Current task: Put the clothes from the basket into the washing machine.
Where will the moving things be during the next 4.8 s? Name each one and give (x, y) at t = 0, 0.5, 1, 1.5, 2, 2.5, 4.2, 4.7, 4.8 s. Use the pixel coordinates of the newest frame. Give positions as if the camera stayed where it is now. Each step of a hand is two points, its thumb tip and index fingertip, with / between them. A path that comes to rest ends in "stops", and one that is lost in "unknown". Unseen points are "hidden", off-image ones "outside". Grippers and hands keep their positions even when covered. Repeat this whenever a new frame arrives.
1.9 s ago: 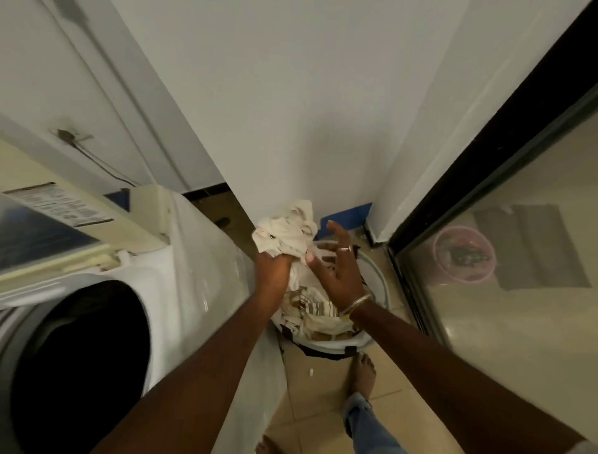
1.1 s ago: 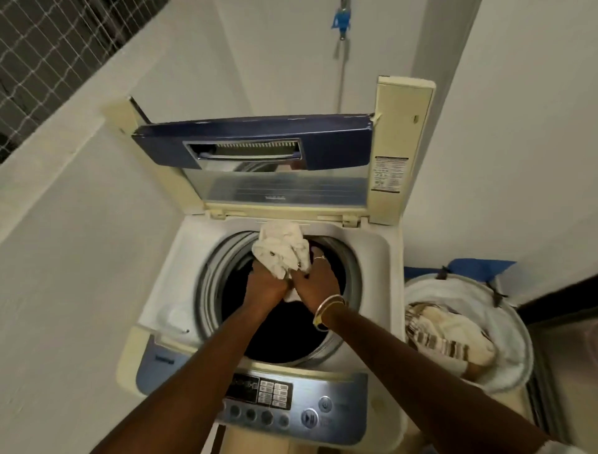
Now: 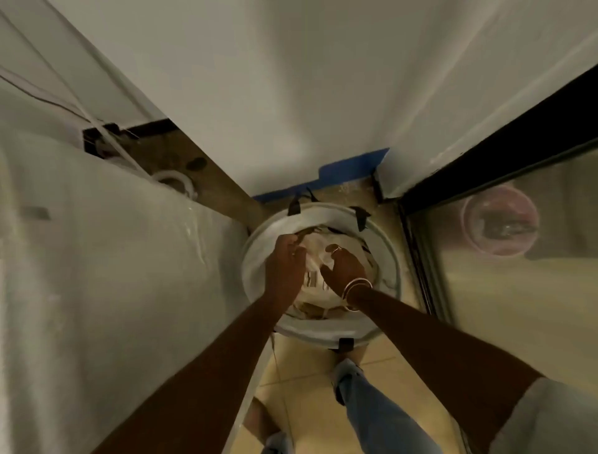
cream sheet with brown stripes: (320, 276) (318, 272) (311, 272) (197, 436) hidden hidden outside hidden hidden
left hand: (300, 243)/(300, 238) (294, 258)/(291, 253) (323, 287)/(298, 234) (178, 370)/(144, 254) unknown
right hand: (321, 266)/(328, 249) (328, 276)/(327, 260) (298, 253)/(291, 251) (326, 406)/(404, 353) (134, 411)/(242, 333) unknown

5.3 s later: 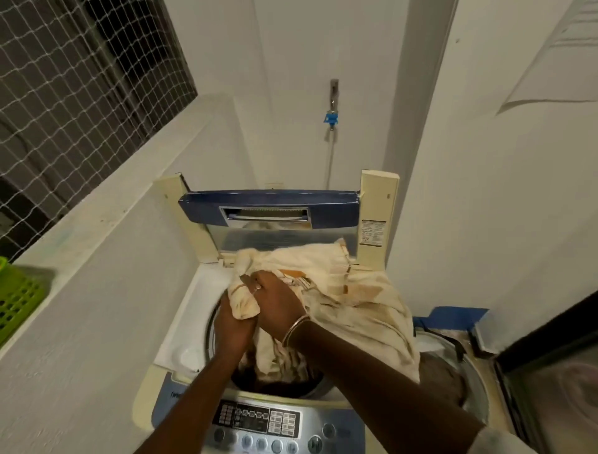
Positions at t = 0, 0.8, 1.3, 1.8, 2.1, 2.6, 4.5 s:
cream sheet with brown stripes: (318, 295) (334, 320) (325, 321) (316, 291) (304, 316) (295, 324) (292, 326)
left hand: (263, 321)/(245, 311) (415, 336)/(410, 289) (403, 327)/(405, 300) (267, 310)/(263, 299) (250, 345)/(231, 327) (353, 332)/(352, 288) (447, 289)/(448, 288)
right hand: (259, 315)/(253, 285) (409, 350)/(426, 308) (402, 321)/(401, 318) (258, 291)/(263, 270) (254, 345)/(257, 309) (363, 297)/(381, 274) (448, 289)/(445, 291)

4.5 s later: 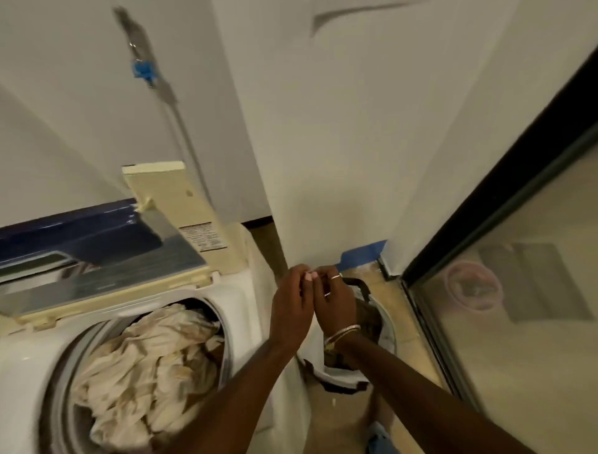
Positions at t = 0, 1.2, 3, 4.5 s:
brown sheet: (363, 328) (351, 321) (381, 302) (189, 348)
left hand: (310, 274)/(313, 271) (337, 348)/(332, 344) (372, 285)/(368, 287) (109, 357)/(111, 350)
right hand: (313, 273)/(312, 274) (348, 328)/(349, 323) (354, 338)/(407, 303) (130, 399)/(128, 373)

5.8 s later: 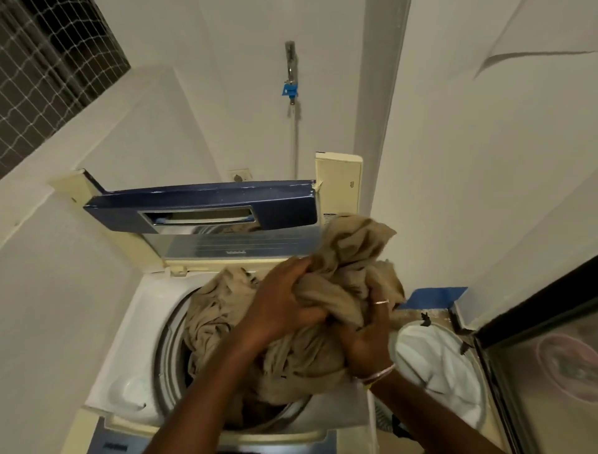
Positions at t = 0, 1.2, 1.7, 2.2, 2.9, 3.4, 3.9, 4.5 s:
brown sheet: (299, 318) (256, 333) (258, 345) (256, 351) (261, 357) (265, 350) stops
left hand: (332, 307)/(323, 260) (272, 341)/(255, 316) (254, 370)/(250, 333) (226, 358)/(223, 356) (232, 360)/(229, 359) (256, 305)/(258, 303) (434, 286)/(436, 281) (412, 355)/(412, 346)
right hand: (332, 301)/(355, 273) (266, 336)/(267, 303) (279, 343)/(283, 330) (292, 355)/(298, 345) (270, 335)/(275, 315) (264, 320)/(268, 311) (434, 295)/(431, 295) (478, 402)/(488, 401)

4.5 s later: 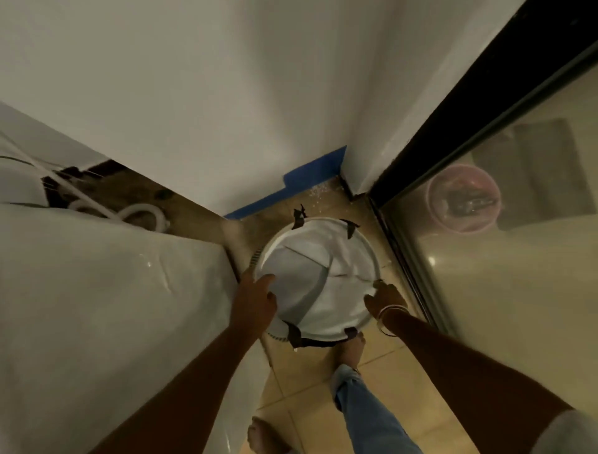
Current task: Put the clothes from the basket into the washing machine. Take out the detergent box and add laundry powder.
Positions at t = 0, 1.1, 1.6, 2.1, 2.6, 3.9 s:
fabric laundry basket: (316, 281) (307, 267) (300, 276) (291, 275) stops
left hand: (271, 291)/(272, 275) (257, 330)/(246, 311) (218, 379)/(234, 366) unknown
right hand: (364, 298)/(377, 286) (383, 243)/(387, 228) (330, 331)/(333, 305) unknown

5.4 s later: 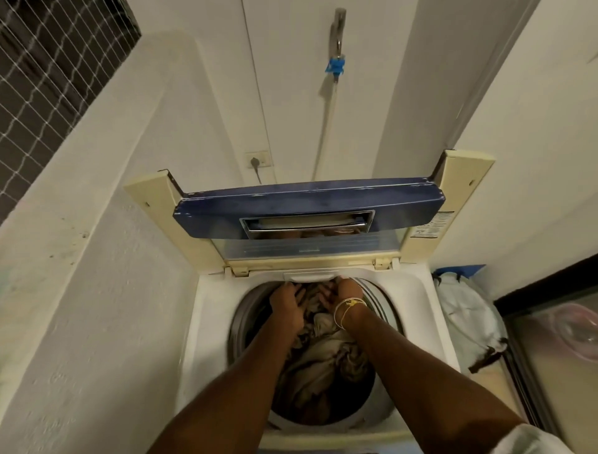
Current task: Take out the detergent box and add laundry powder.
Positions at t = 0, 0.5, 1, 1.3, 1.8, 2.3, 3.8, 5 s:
white detergent drawer: (311, 277) (311, 276) (311, 278) (311, 284) (311, 285) (311, 290) (313, 300) outside
left hand: (297, 283)/(301, 281) (295, 278)/(304, 279) (293, 280)/(306, 283) (289, 291)/(305, 294) (288, 283)/(290, 285) (287, 292)/(283, 278) (288, 309)/(286, 289) (2, 341)/outside
right hand: (339, 282)/(334, 282) (335, 281)/(322, 277) (329, 280)/(317, 282) (332, 294)/(322, 294) (336, 277)/(336, 287) (339, 282)/(332, 280) (342, 298)/(338, 287) (43, 233)/(46, 217)

